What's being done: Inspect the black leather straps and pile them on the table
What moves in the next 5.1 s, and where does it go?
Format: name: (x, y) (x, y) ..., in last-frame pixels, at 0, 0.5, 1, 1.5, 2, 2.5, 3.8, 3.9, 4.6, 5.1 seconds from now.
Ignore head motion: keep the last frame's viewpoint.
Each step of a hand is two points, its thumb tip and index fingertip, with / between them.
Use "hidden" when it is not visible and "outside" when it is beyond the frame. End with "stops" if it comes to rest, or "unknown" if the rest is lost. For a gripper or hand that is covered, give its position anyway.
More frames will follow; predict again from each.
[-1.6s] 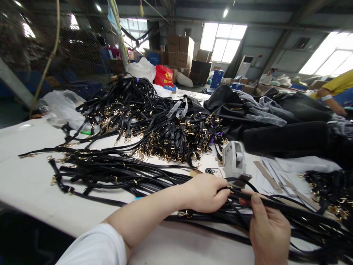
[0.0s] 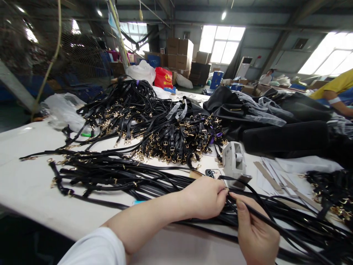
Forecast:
black leather strap with gold clasps: (243, 204) (245, 200) (246, 200) (241, 201) (249, 201) (245, 218) (235, 204) (235, 205) (235, 200) (235, 200)
left hand: (227, 194)/(221, 202) (228, 193)/(223, 190) (230, 197)/(226, 194) (229, 197)/(225, 194) (227, 199)/(225, 192) (234, 216)/(232, 202) (253, 225)/(244, 206) (254, 227)/(243, 208) (248, 216)/(243, 199) (248, 218)/(242, 200)
right hand: (238, 204)/(231, 197) (247, 201)/(242, 196) (247, 201)/(241, 196) (240, 202)/(235, 197) (281, 204)/(280, 194) (330, 230)/(256, 203) (243, 200)/(245, 216) (245, 201)/(245, 217) (243, 198)/(240, 205) (244, 199)/(240, 204)

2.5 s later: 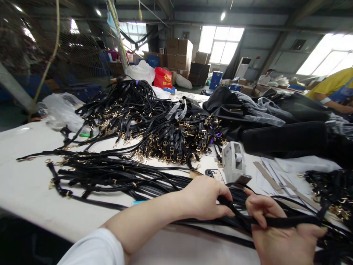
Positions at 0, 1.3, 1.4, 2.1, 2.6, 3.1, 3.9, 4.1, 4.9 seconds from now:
black leather strap with gold clasps: (245, 219) (235, 204) (235, 205) (235, 200) (235, 200) (232, 198) (231, 196) (232, 196) (231, 199)
left hand: (235, 217)/(232, 203) (253, 225)/(244, 206) (254, 228)/(244, 208) (248, 216)/(243, 199) (249, 218)/(242, 200) (244, 215)/(241, 201) (242, 206)/(237, 196) (243, 206)/(238, 196) (243, 209)/(238, 198)
right hand: (330, 230)/(256, 203) (243, 200)/(245, 216) (245, 201)/(245, 217) (243, 198)/(241, 205) (244, 200)/(240, 204) (242, 203)/(242, 211) (240, 198)/(238, 201) (240, 198)/(238, 198) (239, 201)/(236, 199)

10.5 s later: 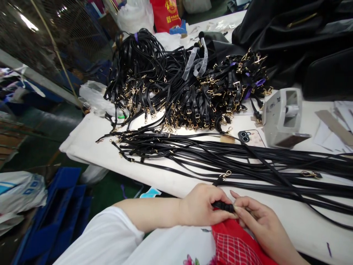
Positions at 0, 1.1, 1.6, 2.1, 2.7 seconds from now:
black leather strap with gold clasps: (225, 207) hidden hidden (244, 196) (244, 176)
left hand: (238, 221)/(231, 210) (234, 178)/(217, 175) unknown

